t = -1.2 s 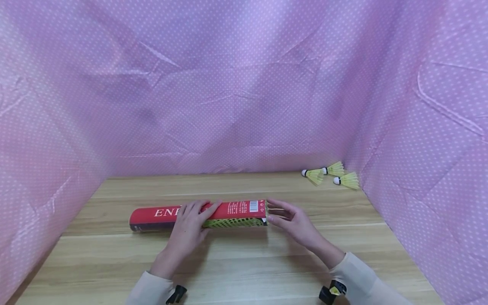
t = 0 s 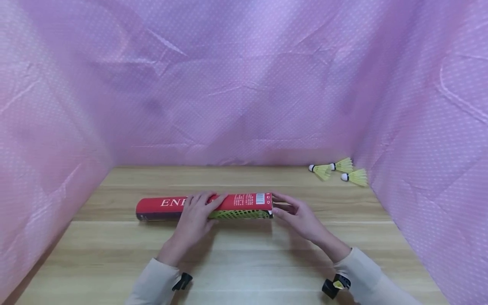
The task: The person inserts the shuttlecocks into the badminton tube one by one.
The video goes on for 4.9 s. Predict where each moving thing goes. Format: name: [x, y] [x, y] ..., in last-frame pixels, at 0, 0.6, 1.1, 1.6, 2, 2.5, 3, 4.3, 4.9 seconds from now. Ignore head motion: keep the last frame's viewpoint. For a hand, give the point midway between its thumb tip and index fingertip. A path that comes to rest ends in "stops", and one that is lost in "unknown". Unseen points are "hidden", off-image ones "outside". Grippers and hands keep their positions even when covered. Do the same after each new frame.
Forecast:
right hand: [271, 203] [270, 202] [272, 201] [292, 192] [316, 180] [327, 171] [322, 173] [317, 171] [310, 170]

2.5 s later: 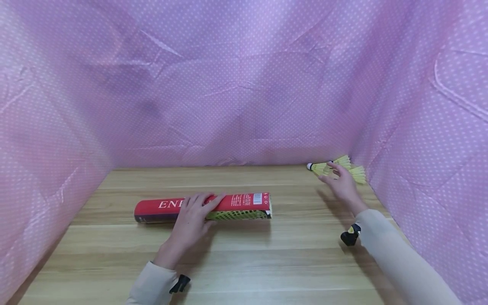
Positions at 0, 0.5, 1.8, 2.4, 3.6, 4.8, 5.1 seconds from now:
yellow shuttlecock: [318, 169] [317, 169] [315, 170] [310, 169] [313, 172] [292, 192] [284, 197]
right hand: [325, 170] [320, 172] [315, 169] [308, 169] [316, 172] [303, 193] [294, 198]

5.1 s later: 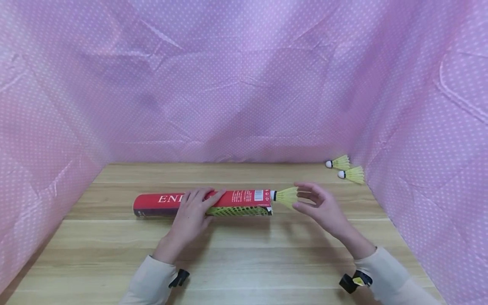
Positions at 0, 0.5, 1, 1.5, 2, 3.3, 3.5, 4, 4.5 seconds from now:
yellow shuttlecock: [285, 197] [276, 201] [275, 202] [273, 201] [273, 203] hidden hidden hidden hidden
right hand: [294, 197] [278, 201] [277, 200] [272, 201] [275, 202] [271, 202] stops

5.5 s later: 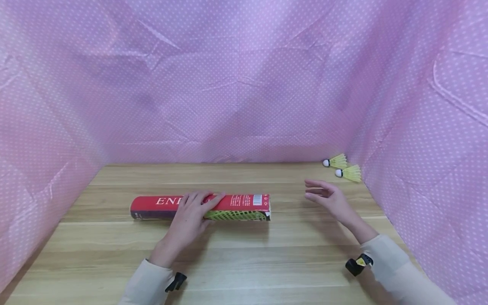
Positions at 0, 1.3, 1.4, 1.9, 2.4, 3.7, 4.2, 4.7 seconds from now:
yellow shuttlecock: [349, 173] [347, 172] [347, 172] [345, 174] [343, 177] [329, 182] [308, 190] [286, 202]
right hand: [306, 189] [349, 169] [349, 169] [347, 174] [347, 179] [336, 182] [316, 190] [294, 202]

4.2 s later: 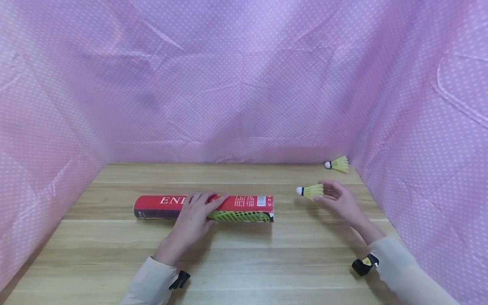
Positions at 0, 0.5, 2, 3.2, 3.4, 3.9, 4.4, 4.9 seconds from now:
yellow shuttlecock: [310, 191] [289, 203] [277, 207] [276, 207] [276, 207] [275, 207] hidden hidden
right hand: [318, 191] [296, 203] [281, 205] [277, 207] [279, 207] [276, 207] stops

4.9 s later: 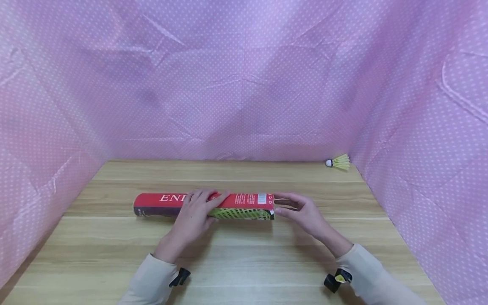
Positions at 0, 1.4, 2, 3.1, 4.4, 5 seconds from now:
yellow shuttlecock: [339, 162] [339, 163] [336, 163] [334, 168] [302, 198] [283, 212]
right hand: [274, 204] [341, 162] [341, 165] [339, 168] [313, 198] [287, 210]

